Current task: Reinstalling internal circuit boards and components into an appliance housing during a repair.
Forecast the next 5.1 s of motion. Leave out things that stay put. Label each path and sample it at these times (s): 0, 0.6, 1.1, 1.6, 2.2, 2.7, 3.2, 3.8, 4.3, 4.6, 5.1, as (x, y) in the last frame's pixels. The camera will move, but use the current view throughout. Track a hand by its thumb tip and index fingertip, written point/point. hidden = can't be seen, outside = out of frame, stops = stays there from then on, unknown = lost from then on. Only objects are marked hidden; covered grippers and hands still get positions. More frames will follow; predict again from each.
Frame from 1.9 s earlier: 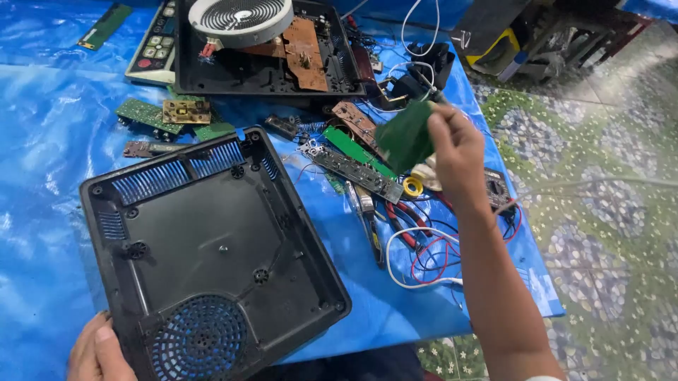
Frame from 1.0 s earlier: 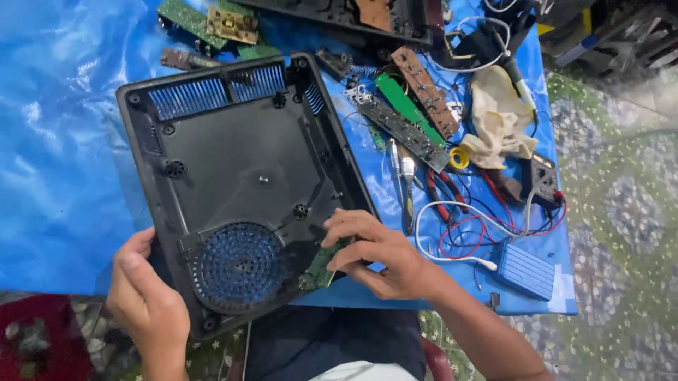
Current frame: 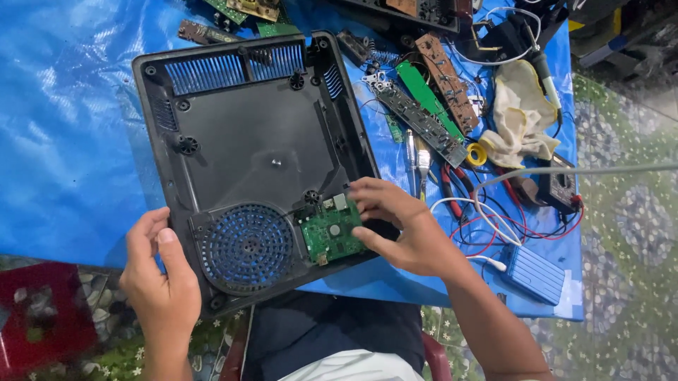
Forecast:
square green circuit board: (333, 231) (333, 235) (315, 231) (330, 233) (320, 239) (316, 238) (318, 239) (317, 245) (317, 246) (319, 241) (324, 234)
right hand: (357, 233)/(348, 196) (320, 195)/(310, 193) (320, 206)/(303, 195) (338, 220)/(338, 197) (308, 230)/(297, 211) (307, 232)/(300, 212) (305, 224)/(303, 214) (304, 222)/(302, 216) (301, 227)/(298, 214) (301, 211)/(291, 201) (340, 186)/(331, 185)

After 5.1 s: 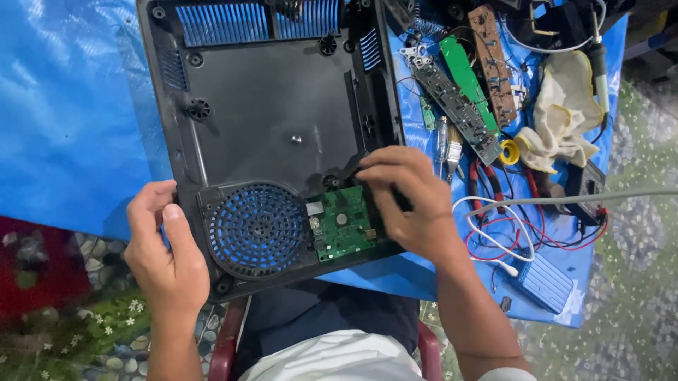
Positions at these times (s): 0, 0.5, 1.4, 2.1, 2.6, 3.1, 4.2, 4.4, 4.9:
black vented plastic housing: (275, 142) (276, 143) (264, 147) (247, 143) (244, 145) (243, 139) (243, 142) (244, 140) (250, 142)
long dark gray circuit board: (457, 111) (457, 111) (457, 111) (457, 111) (464, 116) (441, 129) (512, 136) (527, 119) (530, 135)
left hand: (167, 210)/(168, 185) (170, 209)/(166, 184) (170, 205)/(165, 183) (174, 200)/(153, 182) (162, 202)/(154, 194) (168, 199)/(168, 188) (173, 203)/(161, 190) (176, 202)/(165, 188) (181, 203)/(164, 189)
right hand: (372, 178)/(363, 176) (377, 192)/(374, 184) (406, 232)/(405, 204) (482, 164)/(509, 140) (474, 163)/(493, 138) (438, 195)/(453, 172) (479, 184)/(503, 165) (460, 162)/(479, 144) (423, 129)/(426, 110)

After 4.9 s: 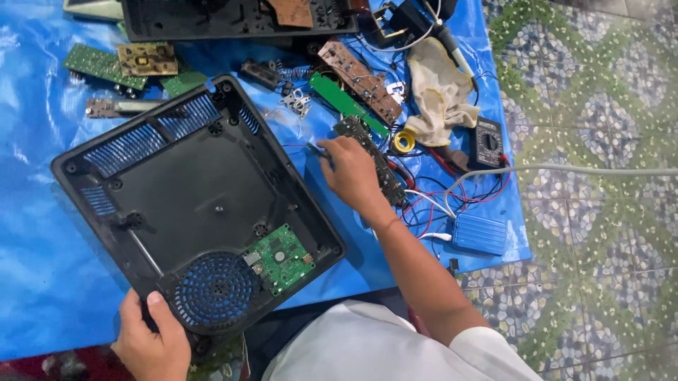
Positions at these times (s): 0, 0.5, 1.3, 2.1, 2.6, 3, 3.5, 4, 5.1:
small green board with red wire: (319, 149) (347, 156) (312, 210) (296, 208) stops
left hand: (152, 296)/(137, 289) (144, 299)/(126, 288) (256, 259)/(246, 234) (252, 265)/(250, 251) stops
right hand: (322, 158)/(319, 142) (352, 170)/(353, 147) (315, 223)/(310, 198) (306, 210)/(297, 193) (303, 211)/(298, 193) (304, 212)/(304, 202) (304, 213)/(302, 201) (304, 214)/(301, 200) (299, 210)/(298, 200)

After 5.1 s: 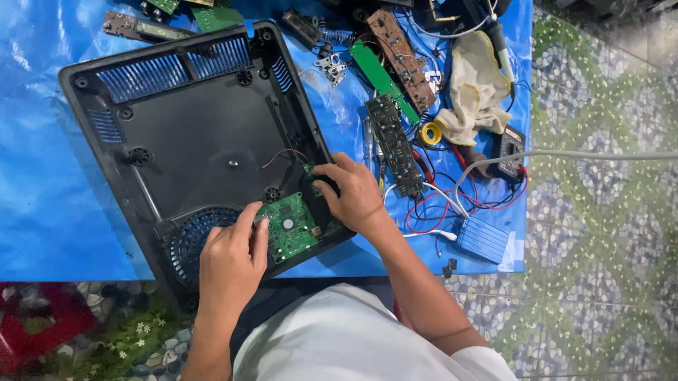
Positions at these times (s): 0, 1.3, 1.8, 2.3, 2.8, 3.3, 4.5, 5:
long dark gray circuit board: (394, 146) (394, 146) (394, 146) (394, 146) (394, 146) (394, 146) (437, 127) (435, 132)
left hand: (264, 225)/(261, 207) (145, 228)/(114, 212) (152, 234)/(135, 217) (155, 233)/(140, 217) (154, 234)/(138, 217) (136, 238)/(126, 221) (147, 232)/(122, 221) (153, 228)/(122, 222)
right hand: (315, 180)/(316, 170) (315, 193)/(310, 163) (315, 194)/(312, 163) (314, 195)/(311, 166) (315, 195)/(313, 165) (342, 192)/(339, 164) (441, 128)/(454, 116) (431, 152)/(439, 130)

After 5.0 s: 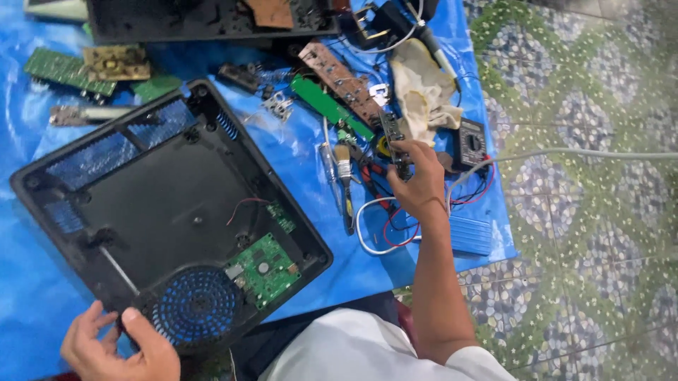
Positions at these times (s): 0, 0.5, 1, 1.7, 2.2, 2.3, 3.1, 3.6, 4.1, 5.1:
long dark gray circuit board: (395, 143) (429, 132) (407, 165) stops
long brown circuit board: (341, 84) (341, 84) (341, 84) (333, 79) (309, 145) (311, 145) (347, 100) (200, 228) (174, 246) (177, 248)
long bright green circuit board: (331, 107) (331, 107) (331, 107) (316, 99) (312, 120) (309, 125) stops
left hand: (127, 307)/(97, 307) (125, 303)/(98, 307) (126, 302)/(101, 306) (127, 302)/(104, 305) (128, 303)/(107, 307) (129, 302)/(110, 307) (128, 305)/(103, 305) (93, 336)/(72, 325) (97, 340)/(64, 331) (110, 330)/(91, 312)
right hand: (391, 165)/(393, 143) (440, 150)/(443, 144) (428, 140)/(433, 126) (349, 112)/(355, 77) (328, 157)/(324, 139) (332, 153)/(334, 110) (374, 125)/(381, 113) (255, 220)/(239, 217) (210, 243)/(187, 236) (198, 256)/(170, 242)

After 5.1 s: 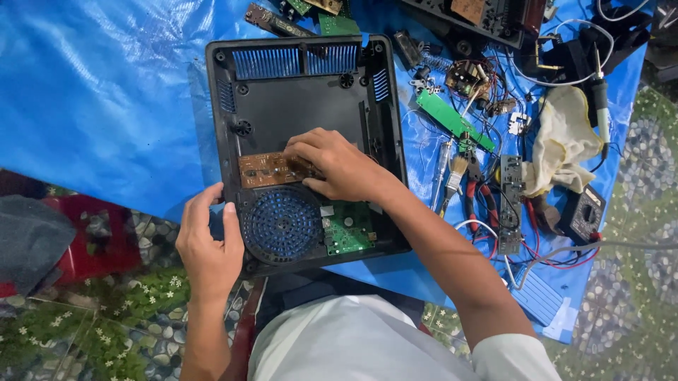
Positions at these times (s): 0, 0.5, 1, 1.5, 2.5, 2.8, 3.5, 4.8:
long brown circuit board: (291, 167) (322, 105) (322, 118) (307, 156) (306, 155) (306, 155) (306, 162) (311, 163)
left hand: (223, 204)/(219, 181) (213, 205)/(211, 186) (216, 204)/(210, 184) (272, 190)/(250, 162) (271, 181)/(263, 153) (271, 181)/(263, 154) (273, 177)/(256, 145) (318, 190)/(305, 145)
right hand: (303, 183)/(291, 158) (325, 133)/(324, 108) (331, 120)/(340, 123) (336, 169)/(338, 172) (357, 165)/(349, 130) (361, 162)/(360, 150) (357, 161)/(345, 144) (373, 170)/(369, 164)

